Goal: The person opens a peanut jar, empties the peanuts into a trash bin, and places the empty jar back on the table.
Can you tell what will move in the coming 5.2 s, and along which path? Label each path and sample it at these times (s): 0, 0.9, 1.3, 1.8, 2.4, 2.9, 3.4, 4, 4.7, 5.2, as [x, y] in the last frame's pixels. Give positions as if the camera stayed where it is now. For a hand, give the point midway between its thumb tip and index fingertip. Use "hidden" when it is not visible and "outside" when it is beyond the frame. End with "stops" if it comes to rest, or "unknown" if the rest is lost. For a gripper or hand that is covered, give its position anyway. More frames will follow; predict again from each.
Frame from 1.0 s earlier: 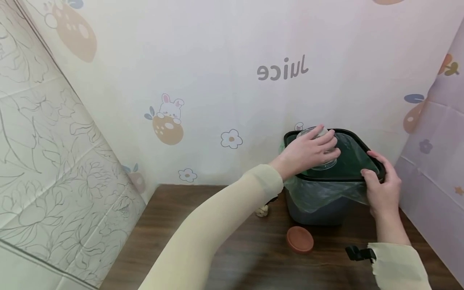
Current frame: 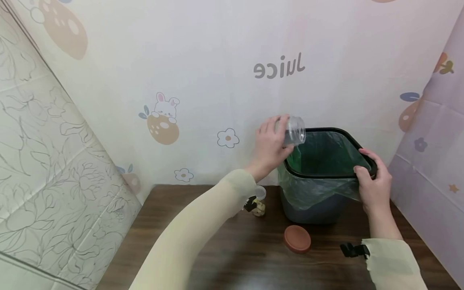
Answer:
wide clear empty jar: [291, 131] [195, 167] [185, 195] [184, 201] stops
left hand: [299, 130] [205, 165] [192, 191] [191, 199] [193, 201] [192, 200] [189, 193] [217, 191] [234, 202] [237, 202]

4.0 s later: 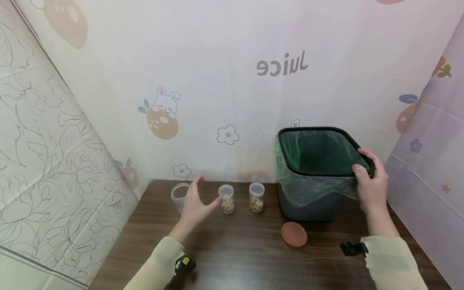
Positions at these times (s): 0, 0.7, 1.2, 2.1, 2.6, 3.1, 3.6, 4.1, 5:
small clear peanut jar: [227, 201] [227, 200] [227, 200] [222, 198] [216, 195] [220, 202] [232, 220] [237, 225] [243, 231]
small translucent lid: [225, 191] [226, 191] [226, 191] [221, 190] [216, 187] [226, 197] [241, 215] [248, 222] [253, 230]
left hand: [217, 188] [233, 199] [236, 199] [233, 199] [228, 197] [231, 204] [241, 221] [246, 224] [250, 231]
right hand: [368, 156] [368, 157] [368, 156] [370, 155] [385, 155] [342, 191] [275, 214] [265, 220] [259, 224]

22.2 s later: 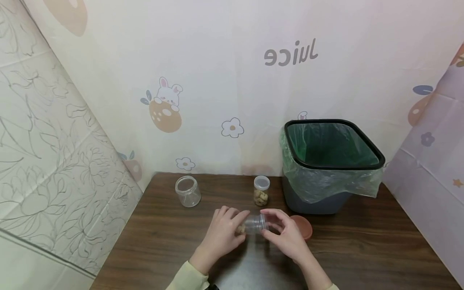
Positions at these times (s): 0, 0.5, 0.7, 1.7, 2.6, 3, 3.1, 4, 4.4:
small clear peanut jar: [249, 225] [244, 220] [243, 218] [241, 217] [242, 217] [241, 216] [240, 216] [231, 208] [231, 201]
small translucent lid: [262, 223] [268, 220] [272, 222] [275, 228] stops
left hand: [254, 225] [250, 220] [248, 219] [247, 218] [247, 218] [246, 217] [245, 217] [237, 208] [237, 201]
right hand: [268, 223] [274, 220] [276, 221] [278, 227] [276, 229] [283, 222] [288, 219] [402, 168] [378, 144]

